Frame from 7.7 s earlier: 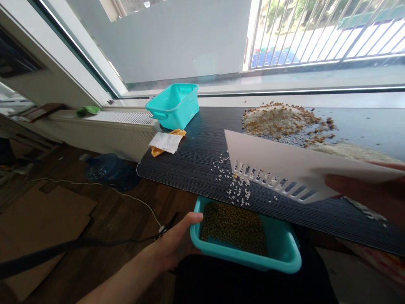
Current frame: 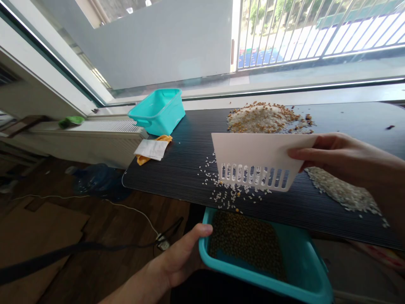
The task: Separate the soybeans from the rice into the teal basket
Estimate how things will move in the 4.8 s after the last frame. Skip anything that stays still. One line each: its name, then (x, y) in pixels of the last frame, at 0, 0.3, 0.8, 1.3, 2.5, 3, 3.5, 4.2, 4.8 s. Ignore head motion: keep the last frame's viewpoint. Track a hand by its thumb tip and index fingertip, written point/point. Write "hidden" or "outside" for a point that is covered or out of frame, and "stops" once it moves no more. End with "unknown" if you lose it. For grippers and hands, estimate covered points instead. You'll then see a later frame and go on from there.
right hand: (289, 152)/(288, 157) (290, 153)/(287, 157) (323, 168)/(320, 167) (311, 175)/(305, 177) (283, 202)/(276, 191) unknown

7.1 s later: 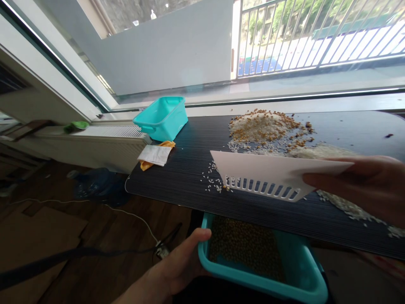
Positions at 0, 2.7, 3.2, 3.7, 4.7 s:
left hand: (209, 228)/(226, 236) (189, 220)/(206, 225) (189, 221)/(205, 226) (192, 223)/(210, 226) (216, 231)/(232, 236)
right hand: (311, 181)/(305, 177) (261, 168)/(265, 169) (279, 185)/(274, 178) (272, 235)/(259, 217) (343, 189)/(331, 184)

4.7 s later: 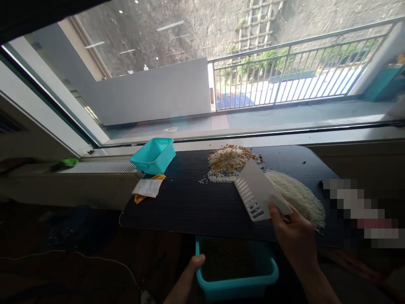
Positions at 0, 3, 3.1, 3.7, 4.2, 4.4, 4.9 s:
left hand: (200, 250)/(215, 255) (211, 250)/(217, 251) (211, 253)/(218, 253) (222, 244)/(239, 252) (244, 246)/(259, 259) (233, 246)/(247, 257) (188, 256)/(205, 259)
right hand: (270, 202)/(269, 199) (227, 149)/(228, 146) (223, 153)/(224, 150) (233, 177)/(228, 174) (299, 199)/(286, 195) (325, 221)/(310, 212) (248, 234)/(238, 229)

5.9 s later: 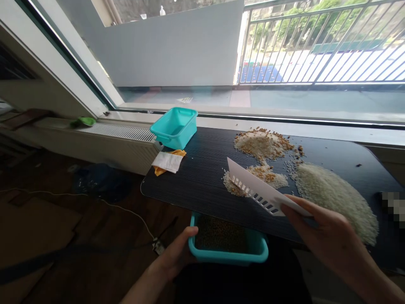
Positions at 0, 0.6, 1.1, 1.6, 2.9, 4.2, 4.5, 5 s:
left hand: (197, 225)/(208, 228) (202, 226)/(213, 230) (200, 227)/(212, 231) (199, 228)/(213, 234) (154, 223)/(165, 223) (205, 236)/(217, 242) (206, 237)/(218, 243) (202, 235)/(216, 242)
right hand: (286, 207)/(277, 199) (296, 223)/(282, 216) (313, 247)/(303, 231) (310, 245)/(299, 229) (207, 218)/(195, 216) (323, 240)/(311, 225) (310, 248)/(296, 237) (297, 194)/(289, 188)

